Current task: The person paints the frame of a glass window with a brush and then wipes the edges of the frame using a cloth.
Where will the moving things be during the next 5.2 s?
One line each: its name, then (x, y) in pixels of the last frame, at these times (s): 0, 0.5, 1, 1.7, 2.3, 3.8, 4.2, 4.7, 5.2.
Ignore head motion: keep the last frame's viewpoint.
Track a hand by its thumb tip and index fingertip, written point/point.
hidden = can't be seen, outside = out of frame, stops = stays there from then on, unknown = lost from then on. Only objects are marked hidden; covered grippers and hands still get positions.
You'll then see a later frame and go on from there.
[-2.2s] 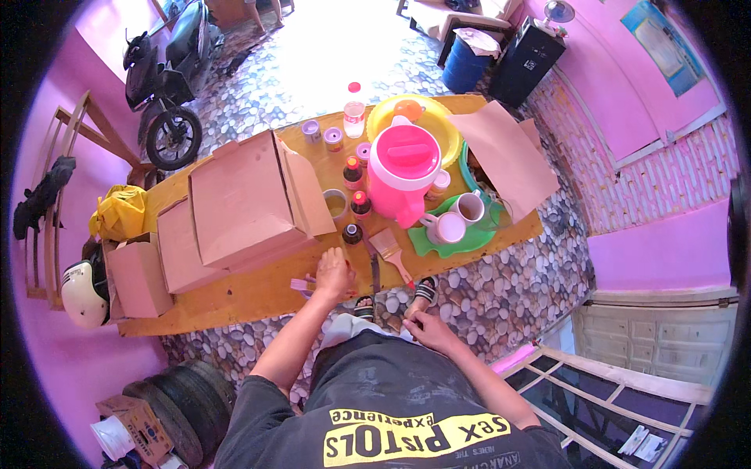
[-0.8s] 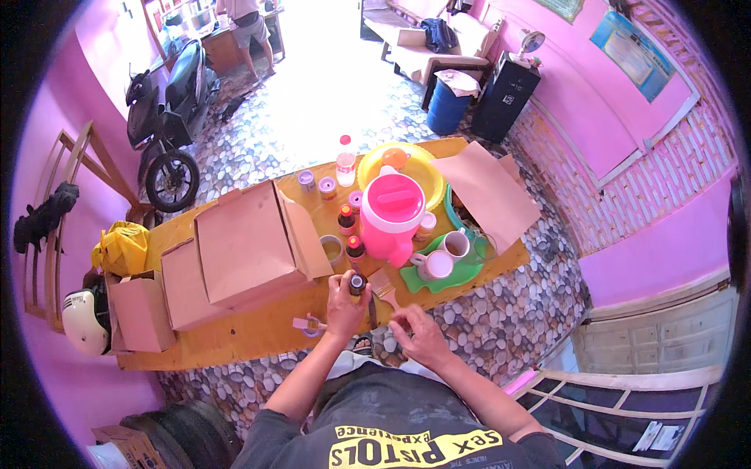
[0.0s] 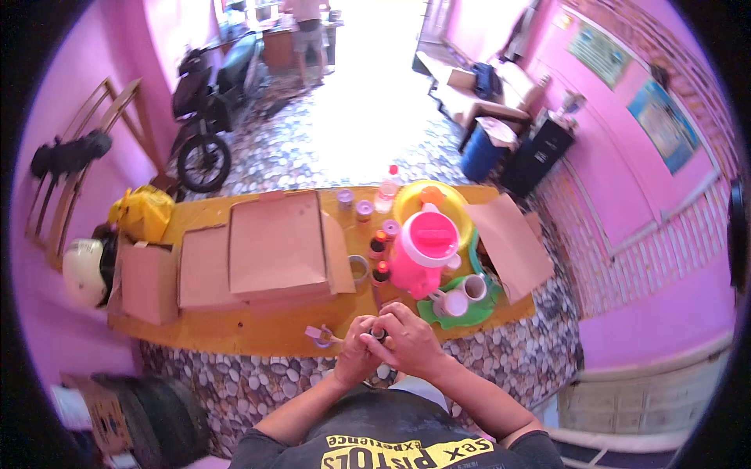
small brown glass bottle with red label: (378, 335) hidden hidden hidden outside outside (432, 461) (432, 442) outside
dark brown cloth rag: hidden hidden (389, 449) (389, 449) (389, 449) (389, 449) (389, 449) (383, 449) outside
left hand: (390, 341)/(382, 323) (388, 373)/(369, 363) (430, 428)/(411, 428) outside outside outside (424, 458)/(424, 467) (425, 439)/(425, 447) (425, 468)/outside
right hand: (366, 339)/(378, 327) (350, 396)/(359, 381) (421, 468)/(412, 468) outside outside (290, 423)/(286, 420) (343, 444)/(340, 442) (341, 455)/(337, 456) outside

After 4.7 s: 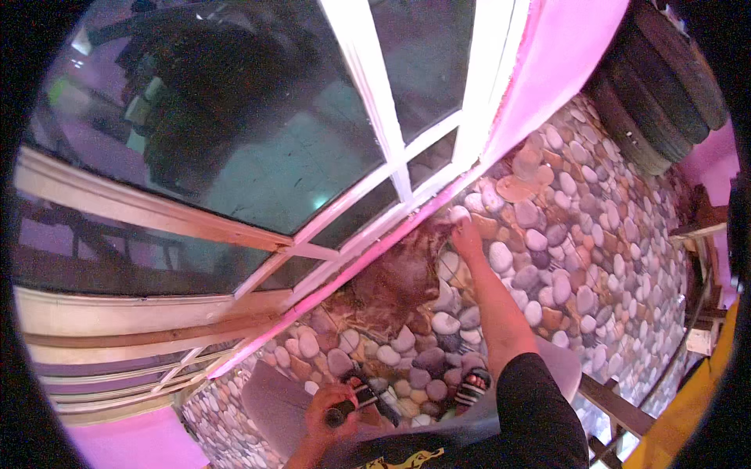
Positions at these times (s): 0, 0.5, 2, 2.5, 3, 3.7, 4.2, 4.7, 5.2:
small brown glass bottle with red label: (339, 414) outside hidden hidden hidden hidden hidden hidden hidden
dark brown cloth rag: (395, 278) (467, 261) hidden hidden hidden hidden hidden hidden hidden
left hand: (357, 414)/(345, 399) outside unknown
right hand: (457, 230)/(461, 221) (487, 285)/(493, 262) unknown

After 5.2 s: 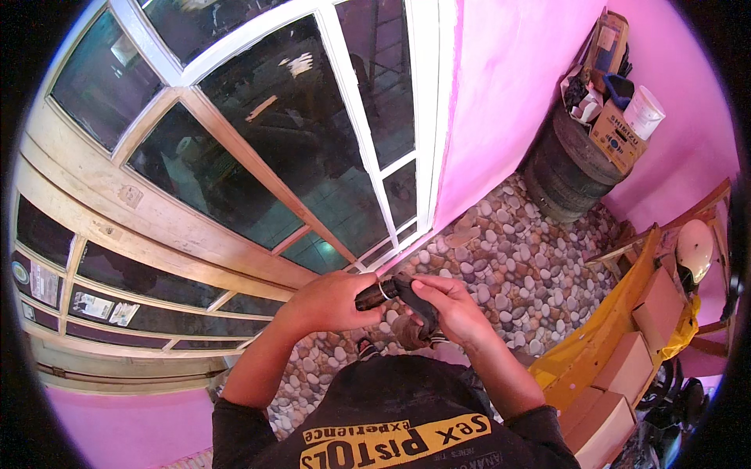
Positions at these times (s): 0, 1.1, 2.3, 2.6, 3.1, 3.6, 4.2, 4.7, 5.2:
small brown glass bottle with red label: (374, 295) (376, 289) (373, 268) (416, 251) (431, 241) (427, 254) (388, 286) (365, 294) (361, 294)
dark brown cloth rag: (415, 314) (414, 310) (415, 239) (445, 202) (456, 197) (458, 207) (427, 156) (414, 159) (405, 151)
left hand: (383, 313)/(371, 295) (386, 304)/(379, 285) (396, 273)/(387, 256) (436, 257)/(424, 235) (450, 246)/(437, 229) (446, 255)/(435, 243) (407, 280)/(393, 273) (383, 287)/(371, 281) (379, 286)/(366, 281)
right hand: (416, 283)/(401, 285) (418, 275)/(404, 274) (417, 212)/(404, 185) (442, 181)/(427, 162) (446, 170)/(430, 149) (450, 181)/(435, 163) (397, 121)/(388, 102) (380, 99)/(368, 85) (377, 105)/(362, 89)

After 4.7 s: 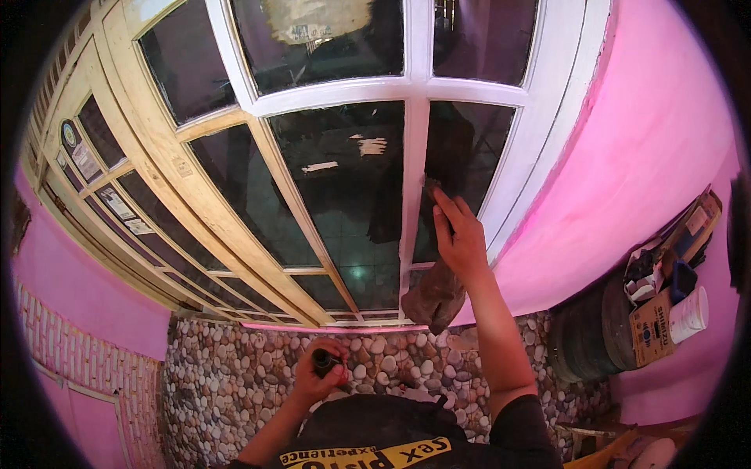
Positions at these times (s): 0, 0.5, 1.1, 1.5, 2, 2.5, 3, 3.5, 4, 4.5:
dark brown cloth rag: (434, 285) (434, 270) (430, 270) (431, 270) (421, 276) (428, 272) (425, 272) (431, 271) stops

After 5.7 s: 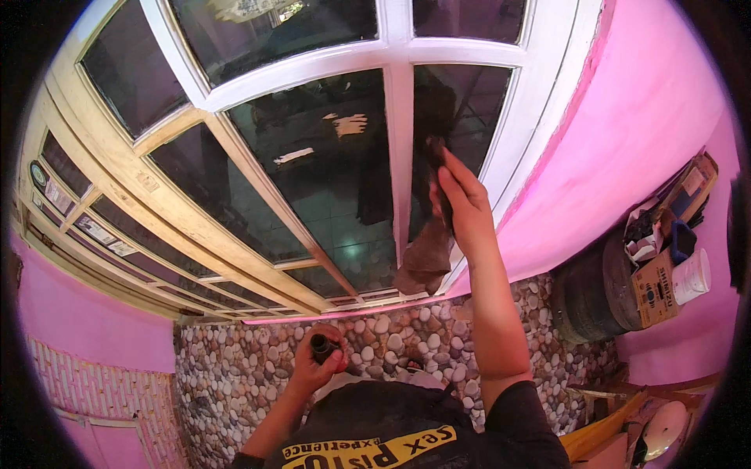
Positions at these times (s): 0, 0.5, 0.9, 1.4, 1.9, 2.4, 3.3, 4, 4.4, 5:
small brown glass bottle with red label: (323, 347) (292, 334) (263, 326) (268, 321) stops
dark brown cloth rag: (427, 244) (400, 306) (377, 286) (386, 254) (388, 248) (384, 245) (385, 289) (366, 288) (376, 279) (378, 262)
left hand: (341, 352)/(335, 340) (307, 343)/(304, 329) (275, 333)/(274, 320) (278, 330)/(278, 315) stops
right hand: (439, 176)/(433, 153) (409, 267)/(412, 252) (389, 263)/(398, 251) (385, 255)/(396, 243) (384, 256)/(394, 244) (380, 247)/(391, 237) (379, 238)/(393, 226) (395, 268)/(387, 262) (384, 267)/(387, 259) (384, 257)/(391, 246)

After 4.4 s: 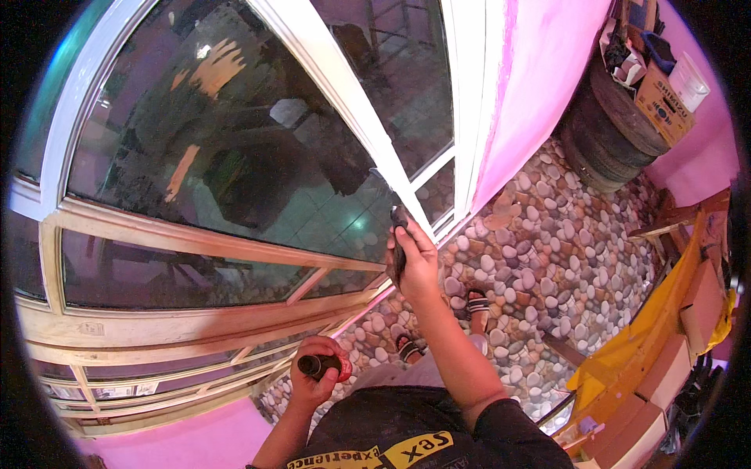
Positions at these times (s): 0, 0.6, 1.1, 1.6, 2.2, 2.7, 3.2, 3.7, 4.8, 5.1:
small brown glass bottle with red label: (319, 366) (316, 367) (316, 366) (319, 364) (320, 364) (322, 364) (344, 350) (374, 330) (363, 325) (370, 302)
dark brown cloth rag: (398, 249) (388, 228) (424, 254) (422, 254) (419, 251) (414, 248) (392, 271) (398, 286) (392, 290) (390, 268)
left hand: (337, 369)/(329, 354) (333, 370)/(325, 355) (334, 369)/(325, 354) (336, 367)/(328, 352) (336, 367)/(328, 351) (338, 368)/(329, 353) (361, 351)/(356, 336) (393, 337)/(386, 318) (378, 324)/(371, 312) (382, 298)/(372, 292)
right hand: (398, 230)/(395, 219) (391, 217)/(391, 201) (387, 212)/(388, 194) (385, 216)/(388, 195) (380, 208)/(384, 185) (371, 198)/(374, 171) (419, 253)/(396, 231) (412, 260)/(399, 249) (406, 258)/(405, 245) (399, 237)/(401, 225)

